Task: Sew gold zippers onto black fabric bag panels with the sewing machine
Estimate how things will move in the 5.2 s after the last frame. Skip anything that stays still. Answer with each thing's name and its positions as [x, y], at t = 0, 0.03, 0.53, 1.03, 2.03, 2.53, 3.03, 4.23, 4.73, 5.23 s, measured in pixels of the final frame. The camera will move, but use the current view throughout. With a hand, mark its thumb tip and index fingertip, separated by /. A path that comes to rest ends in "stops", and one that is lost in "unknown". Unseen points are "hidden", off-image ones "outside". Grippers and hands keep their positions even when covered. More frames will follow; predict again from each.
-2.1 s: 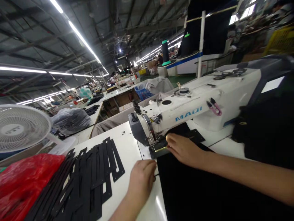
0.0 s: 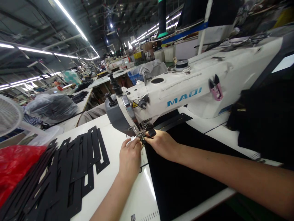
black fabric panel with gold zipper: [186, 166] [186, 166] [182, 165] [175, 157] [187, 176] [185, 170] [184, 166] [184, 162] [186, 159] [180, 156]
left hand: [142, 144]/[143, 145] [142, 144]/[143, 145] [139, 144]/[142, 146] [140, 157]/[144, 152] [149, 155]/[151, 160] unknown
right hand: [148, 141]/[145, 142] [148, 140]/[145, 142] [148, 141]/[144, 144] [166, 151]/[165, 135] [159, 208]/[153, 199] unknown

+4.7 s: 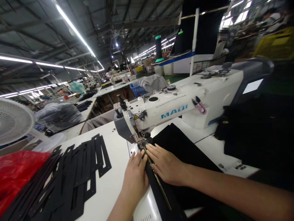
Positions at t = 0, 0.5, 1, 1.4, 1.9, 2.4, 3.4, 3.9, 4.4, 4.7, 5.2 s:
black fabric panel with gold zipper: [180, 165] [175, 161] [177, 165] [178, 158] [170, 149] [171, 147] [168, 147] [166, 140] [165, 144] stops
left hand: [142, 172]/[148, 155] [142, 173]/[149, 156] [142, 178]/[149, 164] [141, 172]/[148, 162] [141, 161]/[147, 153] [144, 164]/[149, 157] [140, 167]/[148, 157] [137, 162]/[143, 157] [141, 171]/[151, 166] [140, 170]/[146, 162] [142, 167]/[147, 163]
right hand: [152, 165]/[144, 152] [149, 159]/[150, 160] [165, 202]/[153, 189] [161, 190]/[150, 183] [154, 169]/[145, 168] [149, 171]/[144, 166] [153, 163]/[144, 160] [153, 155]/[145, 153] [175, 133]/[176, 134] [179, 134]/[178, 135] [159, 164]/[148, 160]

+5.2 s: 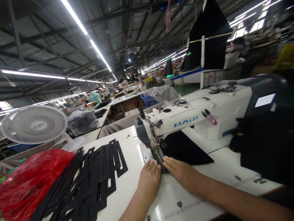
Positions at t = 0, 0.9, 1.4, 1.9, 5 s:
black fabric panel with gold zipper: [179, 150] [175, 145] [174, 142] [174, 142] hidden
left hand: [157, 169]/[162, 166] [156, 161]/[160, 162] [155, 157]/[158, 158] [155, 156]/[157, 157] unknown
right hand: [173, 169]/[162, 164] [167, 160]/[157, 159] [165, 155]/[155, 156] [158, 159]/[155, 155] unknown

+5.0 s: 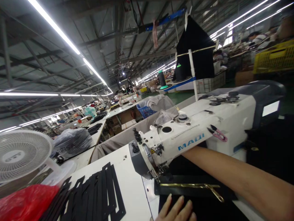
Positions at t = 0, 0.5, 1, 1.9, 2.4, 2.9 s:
black fabric panel with gold zipper: hidden [209, 217] outside outside outside outside

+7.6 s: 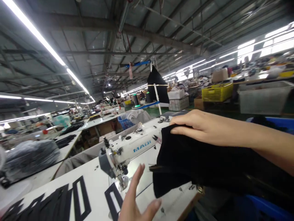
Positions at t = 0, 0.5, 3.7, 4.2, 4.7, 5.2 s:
black fabric panel with gold zipper: [207, 166] outside [164, 195] [167, 198] [162, 197] [163, 198]
right hand: [169, 131]/[173, 135] [164, 198]/[167, 203] outside [164, 164]/[170, 171] [158, 172]/[154, 168] [149, 178]/[148, 164]

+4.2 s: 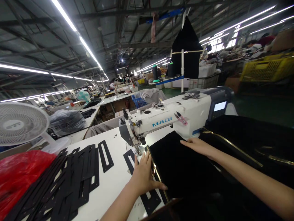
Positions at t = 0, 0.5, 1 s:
left hand: [168, 191]/[152, 153] [165, 186]/[152, 152] [164, 183]/[151, 152]
right hand: [181, 140]/[187, 147] [174, 146]/[170, 143] [164, 150]/[163, 138]

